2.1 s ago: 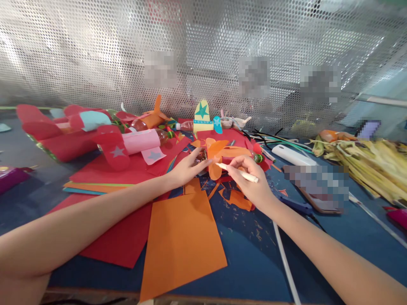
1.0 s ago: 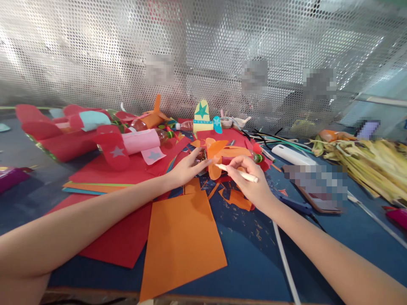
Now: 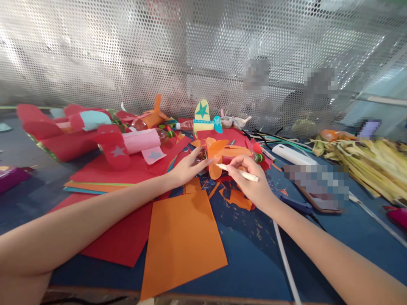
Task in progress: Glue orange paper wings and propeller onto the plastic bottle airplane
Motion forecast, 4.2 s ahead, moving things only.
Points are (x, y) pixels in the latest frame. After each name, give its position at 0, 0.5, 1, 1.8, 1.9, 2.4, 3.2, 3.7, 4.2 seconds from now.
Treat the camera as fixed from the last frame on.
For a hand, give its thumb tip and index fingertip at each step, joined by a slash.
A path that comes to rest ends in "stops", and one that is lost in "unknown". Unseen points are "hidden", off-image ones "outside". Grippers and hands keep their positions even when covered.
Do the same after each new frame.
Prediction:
right hand: (227, 167)/(232, 170) (234, 162)/(236, 168) (233, 164)/(236, 168) (231, 165)/(234, 168) stops

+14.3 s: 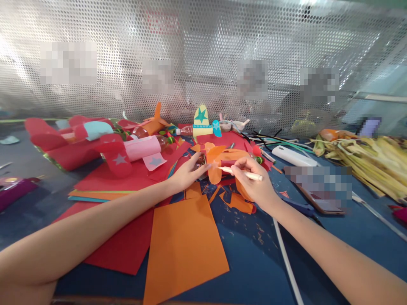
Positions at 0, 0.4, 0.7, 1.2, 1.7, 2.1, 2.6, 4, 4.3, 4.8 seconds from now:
cream marker pen: (241, 173) (240, 173) (241, 173) (241, 173) (254, 165) (254, 166) (249, 168) stops
left hand: (211, 164)/(208, 155) (211, 164)/(208, 155) (211, 164)/(208, 155) (211, 164)/(208, 155) (211, 166)/(208, 155) (214, 175)/(210, 159) stops
right hand: (232, 167)/(236, 172) (232, 167)/(236, 172) (232, 167)/(236, 172) (233, 167)/(237, 172) (252, 152)/(251, 165) (248, 155)/(248, 165) (242, 162)/(248, 169) (241, 162)/(248, 168) (239, 161)/(247, 169) (237, 163)/(247, 171)

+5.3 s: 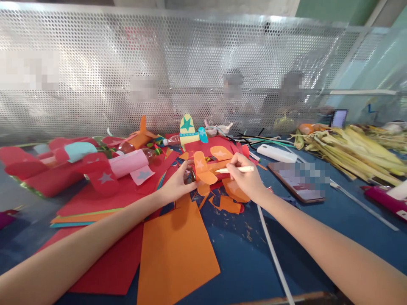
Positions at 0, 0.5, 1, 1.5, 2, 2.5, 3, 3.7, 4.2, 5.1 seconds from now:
cream marker pen: (235, 169) (233, 170) (243, 162) (240, 166) (239, 165) (236, 167) (236, 168) (242, 164) (242, 164) (248, 160)
right hand: (228, 166)/(235, 171) (225, 163)/(233, 170) (235, 156)/(241, 163) (232, 158)/(240, 167) (232, 159)/(239, 167) (228, 160)/(236, 168) (228, 162)/(237, 170) (236, 159)/(244, 165) (235, 157)/(243, 164) (237, 153)/(245, 162)

